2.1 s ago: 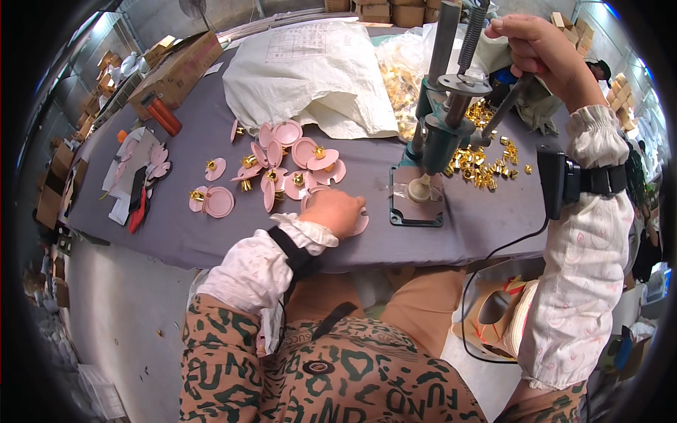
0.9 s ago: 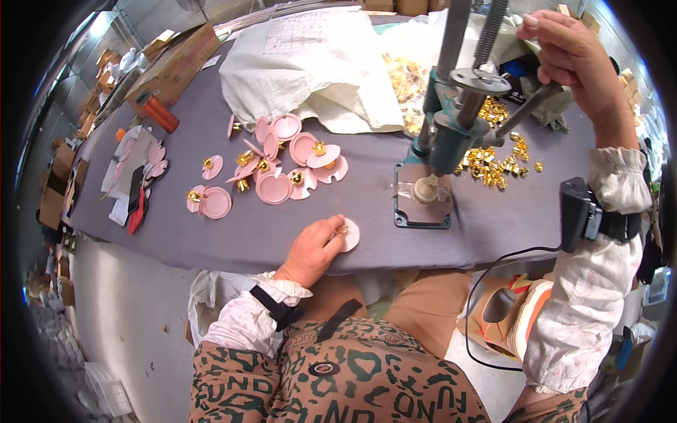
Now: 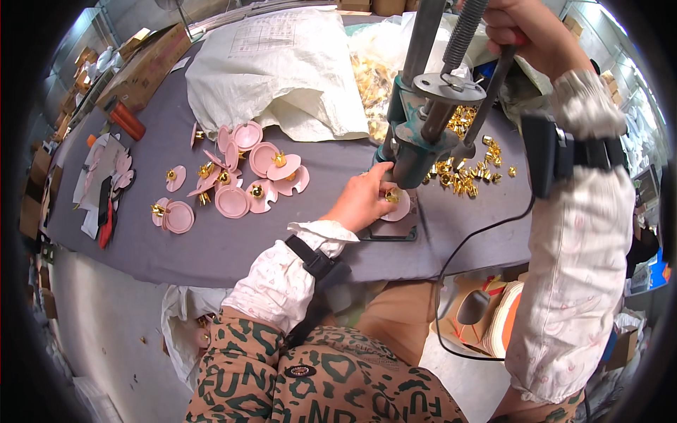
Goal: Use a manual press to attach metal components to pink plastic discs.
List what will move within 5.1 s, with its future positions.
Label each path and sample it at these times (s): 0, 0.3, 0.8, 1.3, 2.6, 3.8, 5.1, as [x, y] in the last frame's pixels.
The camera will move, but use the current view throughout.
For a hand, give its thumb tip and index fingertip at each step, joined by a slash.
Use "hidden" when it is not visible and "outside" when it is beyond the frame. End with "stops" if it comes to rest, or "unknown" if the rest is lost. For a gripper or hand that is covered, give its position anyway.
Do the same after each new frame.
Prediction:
metal press lever: [490, 95] [473, 203] [500, 115] [490, 111] [477, 167] [493, 112] [480, 100]
pink disc with gold knob: [395, 204] [391, 206] [389, 202] [295, 223] [295, 223] hidden hidden
pink disc with gold knob: [282, 166] [282, 166] [282, 166] [282, 168] [380, 203] hidden hidden
pink disc with gold knob: [233, 201] [233, 201] [233, 201] [233, 201] [233, 201] [233, 201] [382, 204]
left hand: [392, 205]/[388, 165] [384, 205]/[382, 162] [384, 202]/[377, 161] [285, 167]/[280, 153] [381, 205]/[375, 166] [203, 320]/[195, 304] [381, 207]/[372, 177]
right hand: outside/[491, 9] [465, 284]/[460, 277] [502, 23]/[495, 36] [489, 7]/[484, 22] [513, 167]/[505, 185] [487, 2]/[495, 31] outside/[485, 16]

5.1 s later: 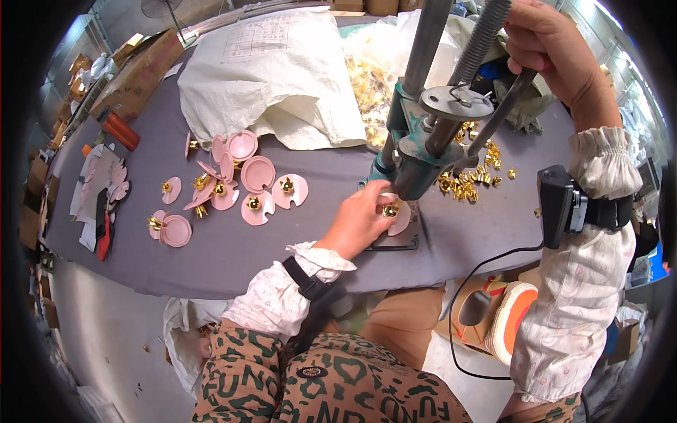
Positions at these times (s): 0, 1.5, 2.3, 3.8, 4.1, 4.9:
metal press lever: [499, 114] [512, 128] [511, 140] [509, 129] [511, 128] [500, 112]
pink disc with gold knob: [290, 189] [296, 190] [402, 216] [278, 261] hidden hidden
pink disc with gold knob: [394, 215] [308, 228] [308, 228] [265, 279] hidden hidden
pink disc with gold knob: [257, 207] [257, 207] [257, 207] [257, 207] [257, 207] [397, 213]
left hand: [391, 217]/[383, 185] [312, 211]/[306, 196] [399, 213]/[395, 176] [278, 262]/[272, 248] [214, 308]/[205, 290] [395, 215]/[393, 183]
right hand: [494, 5]/[507, 25] [531, 13]/[530, 38] [531, 31]/[528, 60] [516, 11]/[522, 40] [515, 11]/[518, 40] [495, 9]/[503, 25]

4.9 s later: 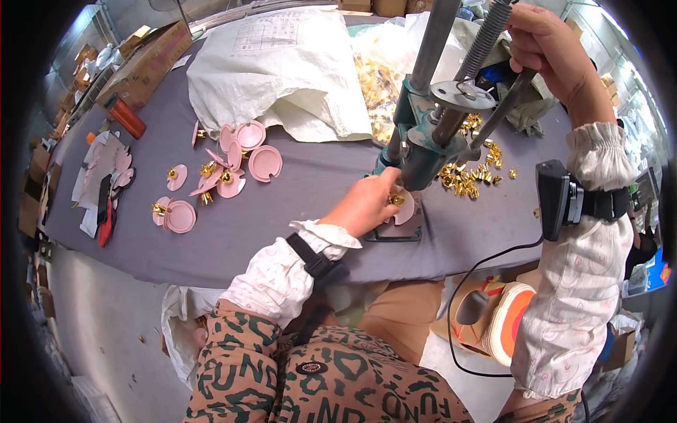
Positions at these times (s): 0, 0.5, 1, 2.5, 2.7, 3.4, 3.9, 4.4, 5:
metal press lever: [501, 109] [496, 205] [509, 144] [507, 110] [513, 123] [500, 160] [510, 130] [521, 139] [516, 137]
pink disc with gold knob: [400, 205] [405, 206] [400, 201] [316, 215] [316, 215] [316, 215] [321, 226] [227, 305] hidden
pink disc with gold knob: [264, 163] [264, 163] [264, 163] [402, 206] [407, 206] [397, 205] [323, 218] [221, 303] hidden
pink disc with gold knob: [180, 217] [180, 217] [180, 217] [180, 217] [180, 217] [180, 217] [180, 217] [180, 217] [243, 195]
pink disc with gold knob: [208, 183] [208, 183] [208, 183] [208, 183] [208, 183] [208, 183] [208, 183] [208, 183] [225, 184]
left hand: [397, 207]/[397, 176] [402, 209]/[398, 176] [399, 200]/[394, 168] [400, 206]/[401, 178] [404, 205]/[404, 177] [399, 207]/[390, 181] [319, 222]/[316, 202] [219, 310]/[214, 294] [236, 189]/[231, 177]
right hand: [499, 14]/[506, 28] [502, 262]/[505, 275] [536, 57]/[540, 96] [499, 5]/[506, 32] [522, 23]/[527, 50] [540, 98]/[535, 132] [515, 17]/[522, 50] [538, 34]/[549, 68] [532, 38]/[541, 69]

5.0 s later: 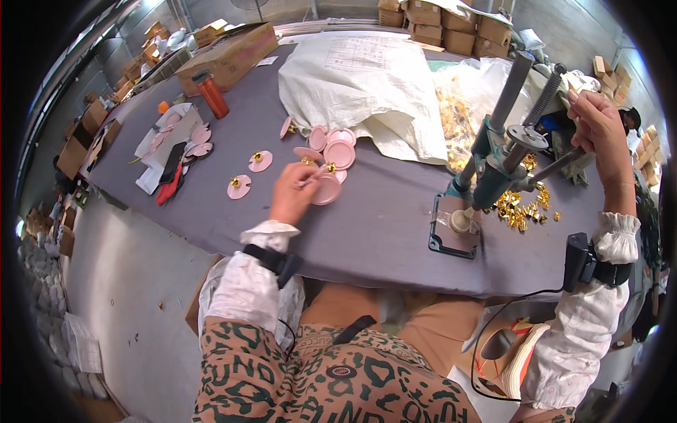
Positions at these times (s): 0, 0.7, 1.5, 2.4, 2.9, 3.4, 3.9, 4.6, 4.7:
metal press lever: [556, 167] [554, 164] [548, 163] [551, 156] [554, 154] [552, 148] [544, 139] [541, 216] [546, 182]
pink disc with gold knob: [326, 189] [379, 179] [379, 179] [379, 179] [394, 209] [446, 219] [462, 221] stops
pink disc with gold knob: [313, 176] [446, 216] [464, 212] [440, 216] [413, 214] stops
left hand: [317, 184]/[314, 172] [438, 233]/[441, 222] [460, 228]/[455, 173] [429, 225]/[425, 190] [389, 232]/[387, 217] [443, 223]/[446, 195] [460, 224]/[466, 196] [460, 231]/[463, 202] [459, 228]/[460, 202]
right hand: [571, 90]/[576, 114] [564, 87]/[567, 113] [568, 93]/[568, 118] [555, 69]/[561, 96] [562, 72]/[568, 100] [552, 62]/[557, 86] [539, 63]/[542, 71] [533, 267]/[539, 273] [568, 168]/[570, 190]

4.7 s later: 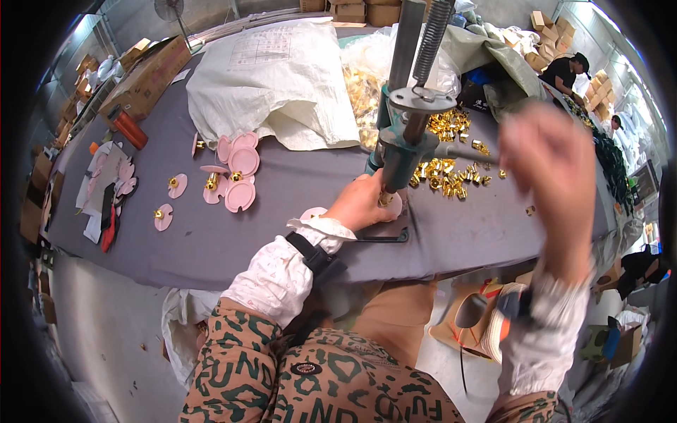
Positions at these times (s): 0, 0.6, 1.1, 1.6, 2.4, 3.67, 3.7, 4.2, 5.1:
metal press lever: [471, 154] [486, 111] [495, 115] [480, 116] [468, 94] [492, 125] [486, 123] [494, 120] [481, 116]
pink disc with gold knob: [389, 205] [329, 222] hidden hidden hidden hidden hidden hidden hidden
pink disc with gold knob: [313, 216] [313, 246] hidden hidden hidden hidden hidden hidden hidden
pink disc with gold knob: [240, 196] [240, 196] [240, 196] [246, 181] [386, 202] [316, 218] stops
pink disc with gold knob: [163, 217] [163, 217] [163, 217] [163, 217] [163, 217] [163, 217] [163, 217] [218, 211] [377, 197]
pink disc with gold knob: [177, 185] [177, 185] [177, 185] [177, 185] [177, 185] [177, 185] [177, 185] [198, 170] [238, 202]
left hand: [391, 212]/[387, 184] [330, 233]/[327, 213] [206, 302]/[206, 280] [259, 190]/[258, 188] [387, 214]/[384, 195] [270, 206]/[261, 185] [243, 198]/[233, 179] [199, 172]/[189, 168] [377, 200]/[373, 191]
right hand: [501, 132]/[509, 159] [476, 6]/[485, 32] [487, 13]/[498, 35] [475, 12]/[488, 41] outside/[460, 14] [509, 28]/[510, 43] [502, 27]/[507, 44] [518, 24]/[519, 46] [483, 13]/[494, 37]

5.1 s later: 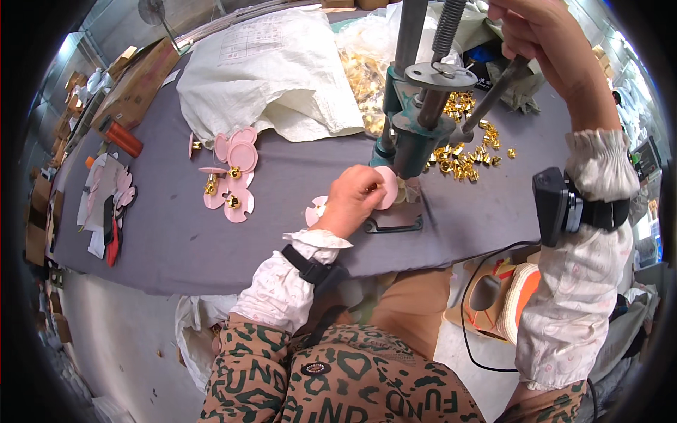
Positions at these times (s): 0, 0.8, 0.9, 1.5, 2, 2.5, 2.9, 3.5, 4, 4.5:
metal press lever: [493, 97] [483, 124] [488, 174] [498, 97] [488, 89] [492, 91] [487, 88] [486, 82] [480, 192] [497, 95]
pink disc with gold knob: [318, 211] [318, 211] [318, 211] [318, 211] [323, 231] hidden hidden hidden hidden hidden
pink disc with gold knob: [384, 187] [389, 193] [396, 193] [407, 192] [332, 213] hidden hidden hidden hidden hidden
pink disc with gold knob: [239, 204] [239, 204] [239, 204] [239, 204] [239, 204] [239, 204] [275, 195] [406, 194] [406, 194] [353, 194]
left hand: [383, 190]/[378, 181] [389, 203]/[372, 144] [396, 204]/[381, 143] [410, 195]/[390, 148] [334, 217]/[325, 201] [215, 309]/[208, 299] [274, 194]/[270, 182] [407, 194]/[401, 162] [408, 201]/[405, 166] [358, 194]/[347, 167]
right hand: outside/[501, 13] [533, 50]/[536, 87] [526, 228]/[527, 242] outside/[502, 11] outside outside/[490, 0] outside/[488, 2] outside [465, 267]/[469, 274] outside/[499, 14]

